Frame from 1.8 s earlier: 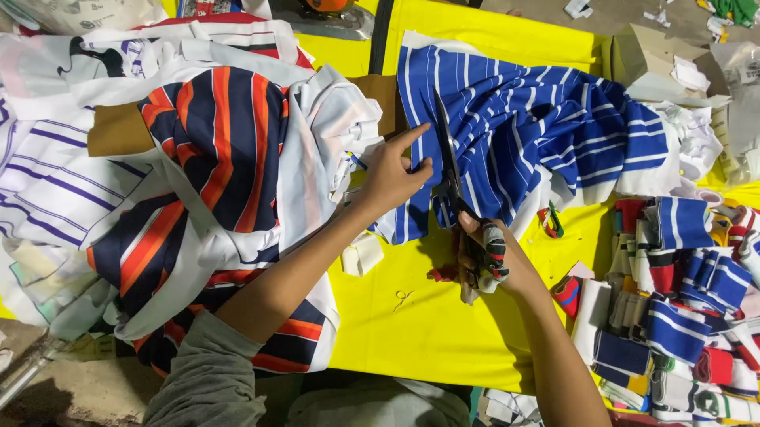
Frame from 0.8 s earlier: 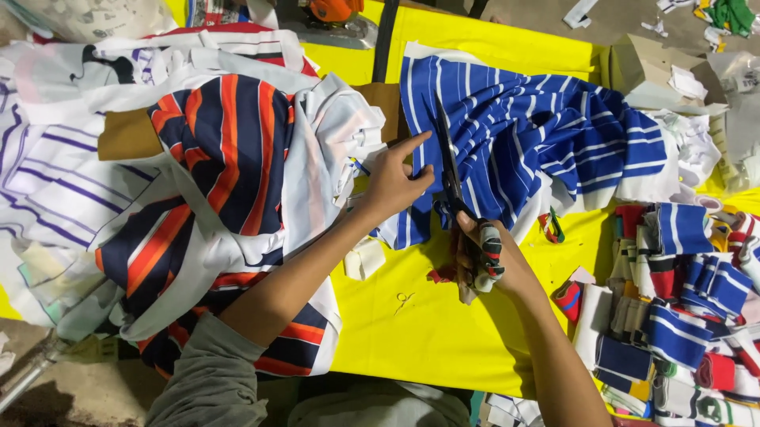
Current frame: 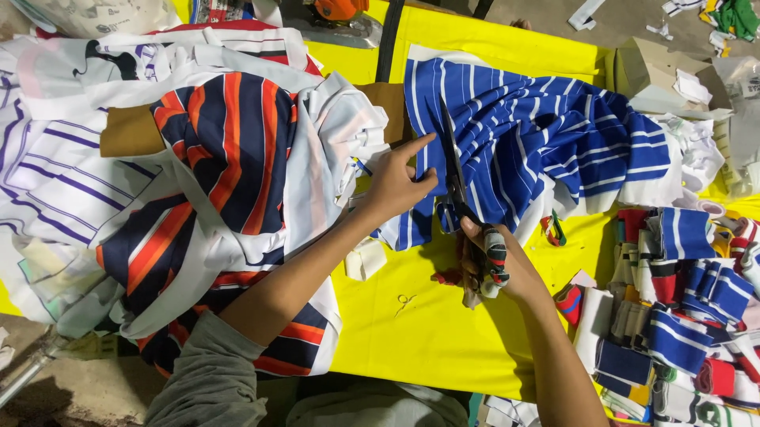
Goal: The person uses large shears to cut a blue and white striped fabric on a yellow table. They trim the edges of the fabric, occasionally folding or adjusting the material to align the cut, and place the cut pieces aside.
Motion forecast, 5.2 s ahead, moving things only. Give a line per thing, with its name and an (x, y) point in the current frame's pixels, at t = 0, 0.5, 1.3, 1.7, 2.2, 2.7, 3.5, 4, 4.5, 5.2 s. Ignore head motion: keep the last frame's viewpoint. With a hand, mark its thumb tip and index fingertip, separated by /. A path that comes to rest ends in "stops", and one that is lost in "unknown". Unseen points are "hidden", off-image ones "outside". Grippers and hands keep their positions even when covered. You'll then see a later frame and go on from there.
large black shears with cloth-wrapped handles: (457, 198) (458, 196) (458, 195) (457, 195) (458, 191) (458, 191) (456, 187) (457, 184) (459, 176) (458, 176)
left hand: (429, 172)/(435, 134) (428, 172)/(435, 134) (429, 176)/(437, 137) (430, 176)/(438, 139) (430, 178)/(441, 140) (430, 180)/(442, 143) (430, 182)/(442, 145) (430, 183)/(445, 146) (429, 184)/(447, 150) (429, 186)/(450, 154)
right hand: (460, 217)/(460, 267) (457, 217)/(458, 266) (446, 215)/(451, 260) (449, 209)/(453, 258) (449, 207)/(448, 252) (448, 212)/(450, 255) (453, 203)/(455, 246) (450, 199)/(454, 242) (461, 193)/(463, 240) (451, 194)/(459, 241)

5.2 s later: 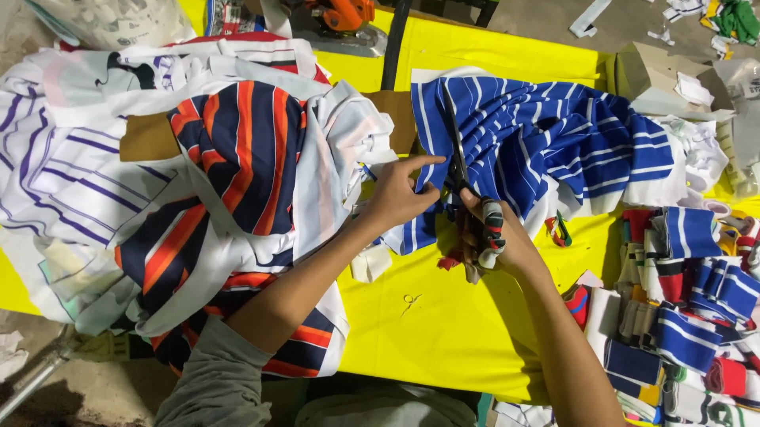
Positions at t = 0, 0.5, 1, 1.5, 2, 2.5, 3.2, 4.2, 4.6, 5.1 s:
large black shears with cloth-wrapped handles: (460, 177) (461, 172) (461, 170) (461, 171) (459, 169) (460, 166) (460, 159) stops
narrow blue and white striped fabric strip: (422, 219) (423, 188) stops
left hand: (431, 187)/(451, 156) (431, 188)/(451, 161) (429, 189)/(449, 173) (430, 189)/(449, 177) (428, 188)/(445, 179) (428, 186)/(443, 180) (429, 191)/(440, 187) stops
right hand: (453, 194)/(461, 241) (460, 186)/(465, 234) (462, 182)/(467, 226) (464, 183)/(471, 226) (466, 180)/(473, 221) (464, 180)/(472, 223) (462, 172)/(470, 219) (457, 168)/(459, 216) (450, 167)/(454, 224) (453, 173)/(460, 218)

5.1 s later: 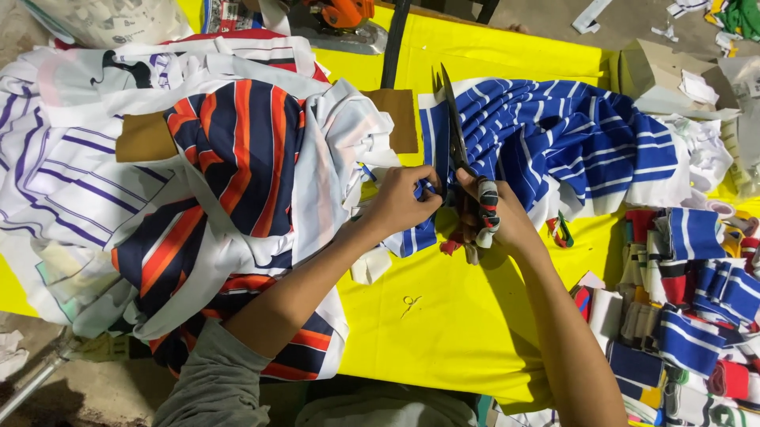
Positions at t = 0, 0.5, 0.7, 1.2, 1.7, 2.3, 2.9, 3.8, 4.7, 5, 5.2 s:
large black shears with cloth-wrapped handles: (458, 158) (458, 155) (460, 153) (459, 154) (507, 169) (510, 156) stops
narrow blue and white striped fabric strip: (425, 187) (424, 188) (424, 188) (425, 186) (427, 178) (439, 188) (423, 213) (454, 253) (454, 245) (447, 231) (416, 190)
left hand: (433, 193)/(439, 193) (432, 193)/(440, 193) (432, 192)/(439, 190) (432, 191)/(440, 189) (431, 162)/(424, 142) (458, 193)/(454, 163) (419, 122)/(431, 109) (454, 154)/(458, 183) (445, 160)/(458, 163) (430, 161)/(443, 177) (378, 120)/(396, 115)
right hand: (454, 174)/(462, 219) (451, 171)/(458, 213) (448, 171)/(454, 211) (449, 169)/(462, 210) (491, 213)/(513, 208) (458, 206)/(462, 194) (459, 302)/(451, 293) (459, 200)/(448, 205) (463, 186)/(449, 187) (432, 208)/(440, 194) (432, 253)/(421, 238)

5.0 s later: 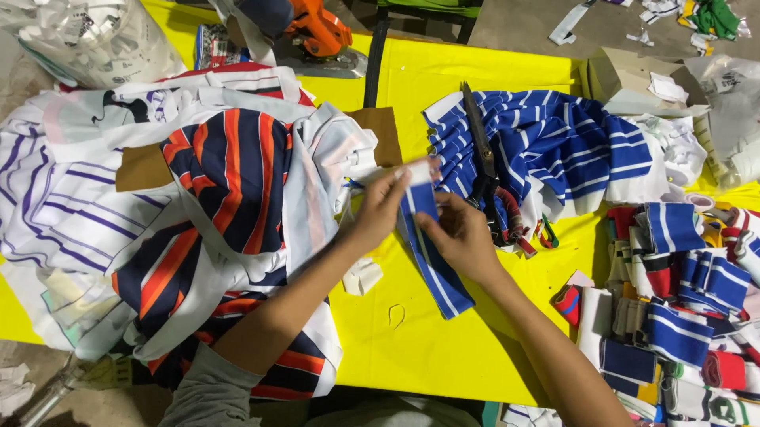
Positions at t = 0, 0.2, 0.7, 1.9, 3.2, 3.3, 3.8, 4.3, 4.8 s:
narrow blue and white striped fabric strip: (427, 240) (396, 202) (400, 202) (425, 217) (418, 222) (418, 223) (417, 236) (403, 234) (406, 239)
left hand: (406, 175)/(419, 189) (355, 140)/(373, 134) (322, 131)/(334, 118) (421, 187)/(442, 169) (410, 212)/(406, 194) (407, 207)/(405, 196) (409, 210)/(406, 201) (402, 201)/(405, 189) (402, 235)/(413, 171)
right hand: (413, 220)/(420, 206) (415, 262)/(405, 248) (470, 254)/(457, 260) (436, 226)/(432, 210) (443, 229)/(442, 226) (443, 232)/(440, 228) (433, 246)/(425, 237) (406, 215)/(399, 206) (404, 220)/(395, 205)

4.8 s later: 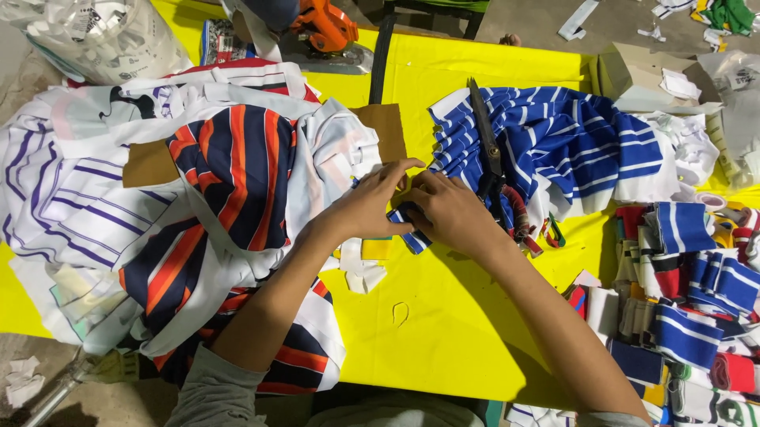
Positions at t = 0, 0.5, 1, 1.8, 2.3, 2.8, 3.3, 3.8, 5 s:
large black shears with cloth-wrapped handles: (494, 163) (494, 163) (494, 163) (494, 163) (494, 163) (494, 163) (494, 163) (494, 163) (506, 182)
large blue fabric with white stripes: (545, 145) (545, 145) (545, 145) (545, 145) (545, 145) (545, 145) (545, 145) (545, 145) (548, 163)
narrow blue and white striped fabric strip: (413, 234) (418, 237) (426, 244) (486, 239) outside (758, 339) (724, 336) (722, 328) (701, 337)
left hand: (410, 229)/(422, 165) (407, 202)/(422, 190) (426, 235)/(416, 223) (468, 245)/(465, 232) (713, 242)/(699, 215) (704, 336)/(714, 306) (687, 337)/(720, 323) (685, 325)/(702, 309) (449, 229)/(460, 200)
right hand: (411, 215)/(403, 200) (431, 236)/(432, 230) (438, 256)/(436, 245) (476, 258)/(481, 229) outside (734, 345)/(750, 342) (717, 346)/(725, 351) (717, 351)/(719, 336) (515, 196)/(522, 216)

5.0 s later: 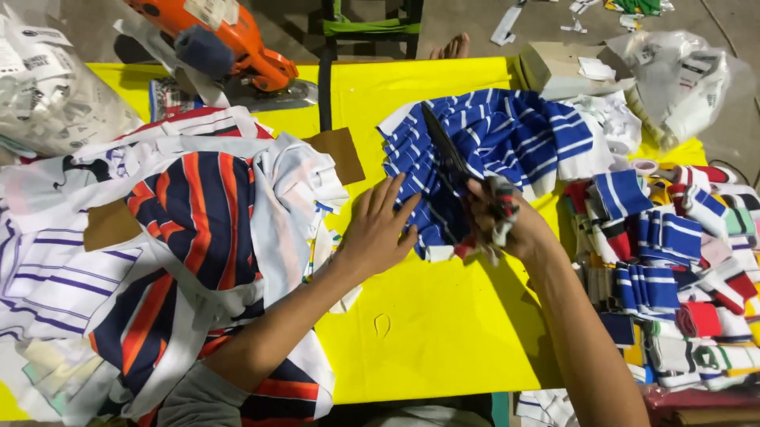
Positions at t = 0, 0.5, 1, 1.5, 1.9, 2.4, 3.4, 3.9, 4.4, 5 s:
large black shears with cloth-wrapped handles: (460, 172) (422, 164) (432, 184) (418, 154) (407, 122) (422, 135) (458, 191) (451, 174) (425, 122) (439, 145)
large blue fabric with white stripes: (493, 148) (477, 139) (480, 139) (481, 141) (485, 137) (485, 139) (479, 138) (481, 138) (473, 119) (470, 118)
left hand: (414, 226)/(421, 196) (415, 233)/(416, 220) (421, 231)/(408, 221) (423, 229)/(417, 210) (426, 234)/(412, 192) (424, 240)/(420, 205) (410, 219)/(401, 175) (427, 251)/(422, 211) (427, 259)/(425, 212) (414, 241)/(411, 194)
right hand: (468, 183)/(479, 201) (435, 179)/(440, 188) (448, 205)/(451, 210) (420, 164)/(421, 176) (408, 127)/(407, 143) (433, 120)/(427, 140) (466, 215)/(482, 225) (483, 158)/(460, 193) (445, 106)/(424, 143) (469, 133)/(443, 171)

